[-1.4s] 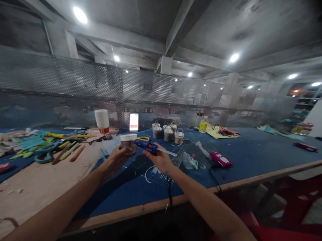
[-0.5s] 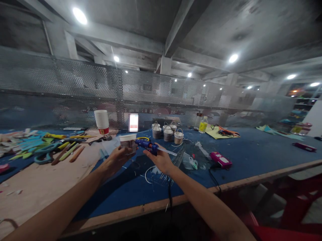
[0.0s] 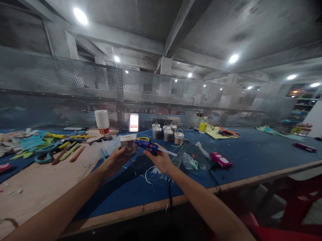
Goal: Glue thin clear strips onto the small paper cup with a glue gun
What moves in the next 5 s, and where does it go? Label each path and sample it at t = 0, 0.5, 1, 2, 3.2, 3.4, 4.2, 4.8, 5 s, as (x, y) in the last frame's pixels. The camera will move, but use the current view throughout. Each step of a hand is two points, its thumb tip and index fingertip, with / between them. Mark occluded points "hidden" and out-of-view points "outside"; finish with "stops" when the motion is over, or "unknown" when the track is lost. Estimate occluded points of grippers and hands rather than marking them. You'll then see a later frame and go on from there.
blue hot glue gun: (147, 145) (148, 145) (148, 145) (150, 144) (156, 149) (156, 150) (146, 154) hidden hidden
right hand: (144, 152)/(146, 149) (144, 151)/(147, 149) (144, 151)/(146, 148) (146, 148)/(147, 151) (158, 154)/(161, 149) (158, 155)/(161, 150) (139, 147)/(141, 147) (140, 149)/(142, 149) (143, 146)/(143, 145)

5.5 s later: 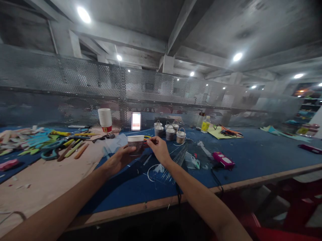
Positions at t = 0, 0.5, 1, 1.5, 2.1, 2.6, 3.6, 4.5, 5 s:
right hand: (147, 140)/(148, 141) (147, 142)/(148, 142) (147, 142)/(147, 143) (147, 142)/(147, 143) (145, 142)/(147, 143) (147, 141)/(148, 142) (145, 143)/(147, 145) (141, 147)/(140, 148) (158, 154)/(162, 149)

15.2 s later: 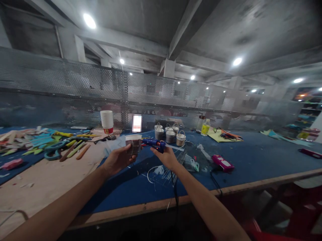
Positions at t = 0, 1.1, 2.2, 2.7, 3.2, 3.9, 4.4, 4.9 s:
blue hot glue gun: (155, 145) (158, 142) (153, 152) (153, 153) stops
left hand: (133, 146)/(139, 143) (132, 145)/(138, 141) (138, 148)/(139, 143) stops
right hand: (151, 148)/(153, 145) (153, 145)/(155, 146) (150, 154)/(153, 150) (138, 151)/(142, 149) (147, 144)/(149, 144) stops

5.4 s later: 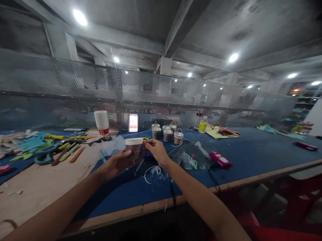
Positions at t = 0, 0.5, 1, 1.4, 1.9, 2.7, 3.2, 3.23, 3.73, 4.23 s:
small brown paper cup with white rim: (134, 149) (134, 149) (135, 149) (135, 147) (134, 147) (132, 147) (131, 147) (131, 147) (128, 144) (129, 143)
left hand: (133, 150)/(140, 144) (132, 150)/(140, 146) (134, 151)/(140, 146) (137, 150)/(142, 146) (140, 152)/(143, 148) (136, 150)/(140, 147) (135, 148)/(139, 145) (135, 148)/(139, 144) (131, 146)/(131, 145) (128, 144)/(131, 144)
right hand: (142, 143)/(144, 145) (141, 143)/(144, 145) (142, 142)/(144, 145) (142, 143)/(144, 145) (141, 143)/(143, 145) (142, 142)/(144, 144) (138, 150)/(137, 151) (138, 151)/(136, 151) (151, 151)/(152, 147) (155, 154)/(157, 150)

